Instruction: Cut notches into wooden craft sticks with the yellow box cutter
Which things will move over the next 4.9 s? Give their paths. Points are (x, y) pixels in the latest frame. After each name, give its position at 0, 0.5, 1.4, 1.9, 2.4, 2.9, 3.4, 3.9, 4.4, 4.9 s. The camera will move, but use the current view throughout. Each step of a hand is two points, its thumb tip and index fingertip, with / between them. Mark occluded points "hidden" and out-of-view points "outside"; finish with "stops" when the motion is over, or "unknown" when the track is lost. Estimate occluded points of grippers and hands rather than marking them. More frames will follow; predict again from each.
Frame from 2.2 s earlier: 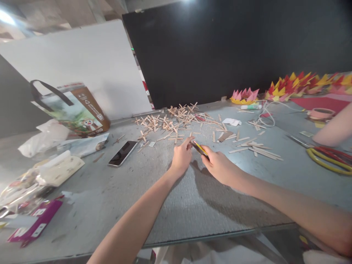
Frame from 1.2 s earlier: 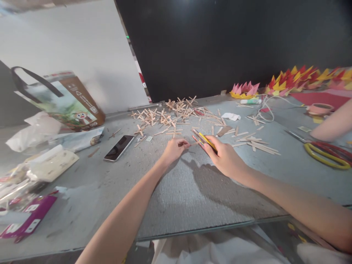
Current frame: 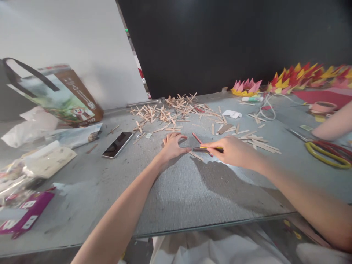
yellow box cutter: (208, 150) (206, 153) (205, 152) (197, 151) (195, 152) (201, 135) (197, 139) stops
wooden craft stick: (196, 155) (196, 157) (196, 157) (194, 156) (194, 156) (182, 134) (182, 132) (184, 133) (185, 136) (186, 137)
left hand: (192, 150)/(188, 140) (192, 150)/(188, 140) (192, 150)/(188, 140) (177, 137)/(181, 135) (174, 136)/(178, 135) (172, 140)/(170, 128) (185, 141)/(184, 127) (185, 142)/(186, 129) (186, 143)/(188, 131) (185, 141)/(189, 129)
right hand: (210, 150)/(202, 148) (209, 153)/(201, 152) (210, 152)/(202, 153) (208, 152)/(210, 156) (205, 153)/(204, 154) (200, 138)/(193, 130) (200, 143)/(193, 134) (201, 146)/(193, 139) (202, 147)/(194, 141) (203, 147)/(195, 139)

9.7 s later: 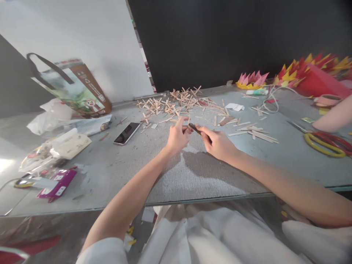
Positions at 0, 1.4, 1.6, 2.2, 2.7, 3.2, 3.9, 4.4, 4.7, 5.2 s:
yellow box cutter: (196, 129) (197, 133) (197, 134) (196, 132) (197, 137) (203, 129) (202, 127) (203, 123) stops
wooden craft stick: (189, 123) (186, 123) (186, 122) (185, 124) (162, 119) (182, 121) (183, 122) (181, 118) (185, 120) (190, 121)
left hand: (188, 130)/(190, 120) (186, 129)/(186, 112) (187, 130)/(187, 113) (183, 130)/(189, 118) (169, 121)/(166, 111) (189, 124)/(180, 114) (189, 127)/(183, 114) (189, 125)/(185, 124) (191, 124)/(189, 125) (193, 125)/(193, 127)
right hand: (203, 135)/(196, 128) (198, 140)/(194, 128) (198, 140)/(193, 129) (197, 138)/(192, 131) (197, 141)/(191, 134) (200, 133)/(198, 128) (200, 131)/(198, 127) (203, 128)/(196, 121) (201, 129)/(195, 123) (204, 124)/(196, 121)

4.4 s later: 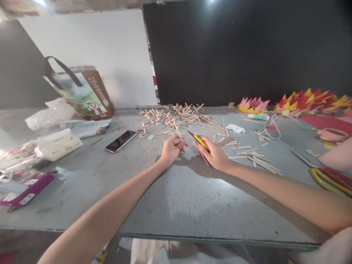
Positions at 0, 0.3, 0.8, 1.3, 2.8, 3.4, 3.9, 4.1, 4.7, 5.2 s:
wooden craft stick: (179, 133) (183, 136) (188, 137) stops
left hand: (186, 142)/(182, 140) (188, 141)/(187, 141) (191, 142)/(190, 144) (191, 143)/(191, 145) (191, 141)/(192, 147) (192, 143)/(193, 147) (192, 142)/(193, 147) (192, 144)/(193, 149) (192, 143)/(193, 147) (191, 145)/(191, 152)

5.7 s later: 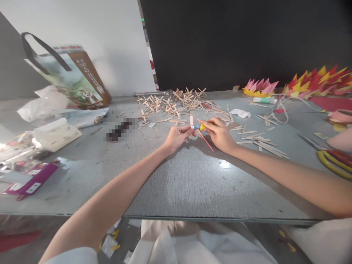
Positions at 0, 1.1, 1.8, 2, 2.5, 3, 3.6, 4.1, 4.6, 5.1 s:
yellow box cutter: (202, 127) (208, 121) (206, 123) (206, 123) (211, 125) (209, 134) (210, 135) stops
wooden craft stick: (192, 122) (192, 122) (187, 122) (186, 123) (189, 122) (200, 131) (201, 132) (200, 132) (201, 133) (199, 130)
left hand: (197, 129)/(196, 135) (195, 127)/(193, 125) (193, 126)/(188, 127) (193, 127)/(186, 127) (193, 128)/(185, 129) (199, 138)/(190, 141) (200, 136)/(187, 140) (201, 137)/(190, 140) (199, 138)/(193, 134) (201, 134)/(191, 132)
right hand: (206, 128)/(197, 121) (211, 124)/(204, 120) (209, 125)/(202, 121) (209, 125)/(202, 121) (205, 129)/(203, 123) (200, 136)/(200, 139) (202, 137)/(202, 139) (201, 138)/(201, 137) (200, 139)/(202, 140) (201, 136)/(199, 138)

